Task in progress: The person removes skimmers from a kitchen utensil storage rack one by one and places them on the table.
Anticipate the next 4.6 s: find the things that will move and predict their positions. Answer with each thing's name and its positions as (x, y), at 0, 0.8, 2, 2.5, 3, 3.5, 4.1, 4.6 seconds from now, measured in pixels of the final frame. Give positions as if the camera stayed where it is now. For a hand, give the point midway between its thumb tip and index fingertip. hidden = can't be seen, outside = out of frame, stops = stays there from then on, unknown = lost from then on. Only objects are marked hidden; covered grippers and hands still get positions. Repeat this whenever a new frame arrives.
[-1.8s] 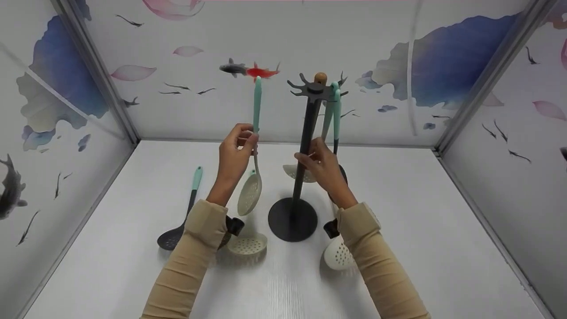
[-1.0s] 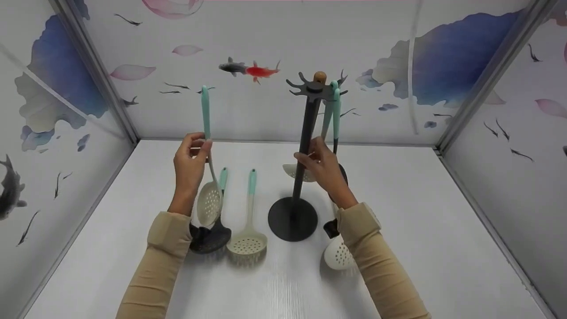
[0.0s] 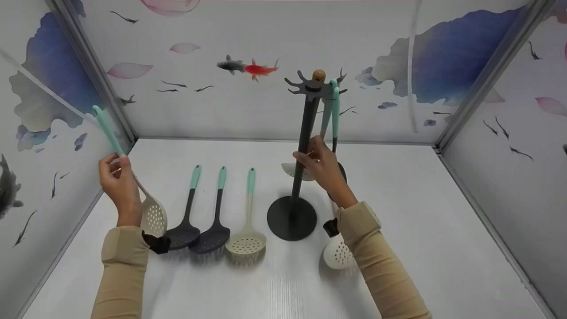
cream skimmer with teal handle: (133, 175) (129, 188) (152, 211) stops
left hand: (130, 156) (132, 174) (169, 206) (170, 212) (202, 178) (274, 142) (317, 120) (319, 118)

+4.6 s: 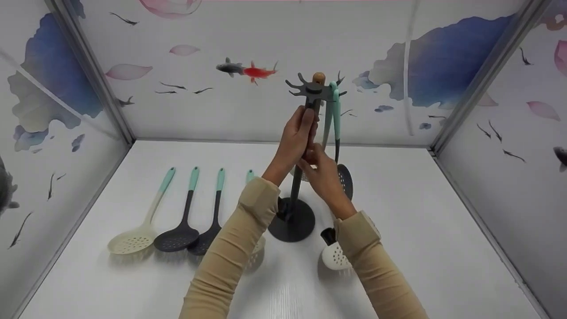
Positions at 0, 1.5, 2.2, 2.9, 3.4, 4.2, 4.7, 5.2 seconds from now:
black skimmer with teal handle: (338, 145) (336, 151) (352, 152) (375, 185) (376, 203) (369, 215) stops
right hand: (303, 154) (338, 164) (351, 162) (376, 182) (378, 201) (370, 219) (368, 216) (347, 167)

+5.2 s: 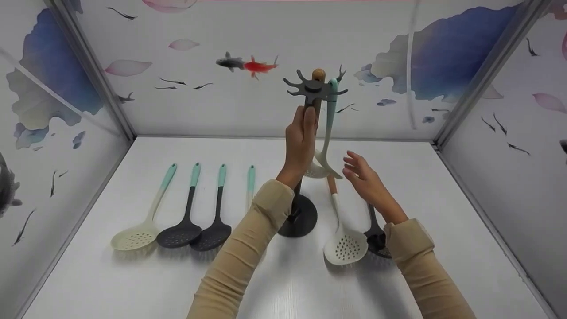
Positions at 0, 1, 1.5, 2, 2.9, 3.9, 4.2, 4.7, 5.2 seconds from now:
cream skimmer with teal handle: (328, 133) (332, 135) (334, 138) (336, 139) (367, 146) (412, 193) (412, 199) (407, 203) (402, 211)
right hand: (349, 163) (331, 139) (335, 142) (337, 143) (368, 146) (412, 187) (412, 196) (405, 201) (399, 215)

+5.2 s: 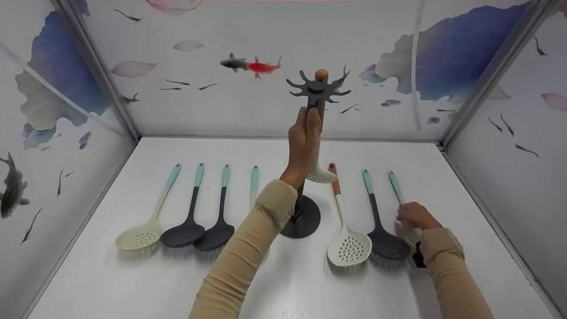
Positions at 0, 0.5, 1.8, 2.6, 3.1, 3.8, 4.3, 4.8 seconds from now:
cream skimmer with teal handle: (406, 213) (395, 186) stops
white skimmer with wooden handle: (321, 128) (321, 128) (321, 128) (322, 130) (322, 130) (327, 130) (352, 140) (389, 158)
right hand: (403, 217) (398, 202) (323, 139) (321, 139) (323, 139) (329, 135) (354, 142) (392, 146)

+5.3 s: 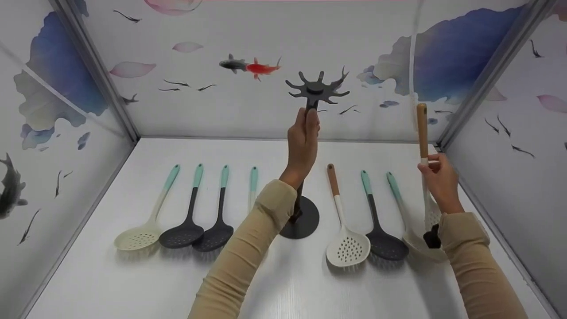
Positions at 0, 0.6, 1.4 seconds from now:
white skimmer with wooden handle: (425, 170) (455, 193) (447, 202)
right hand: (426, 161) (454, 188) (445, 199)

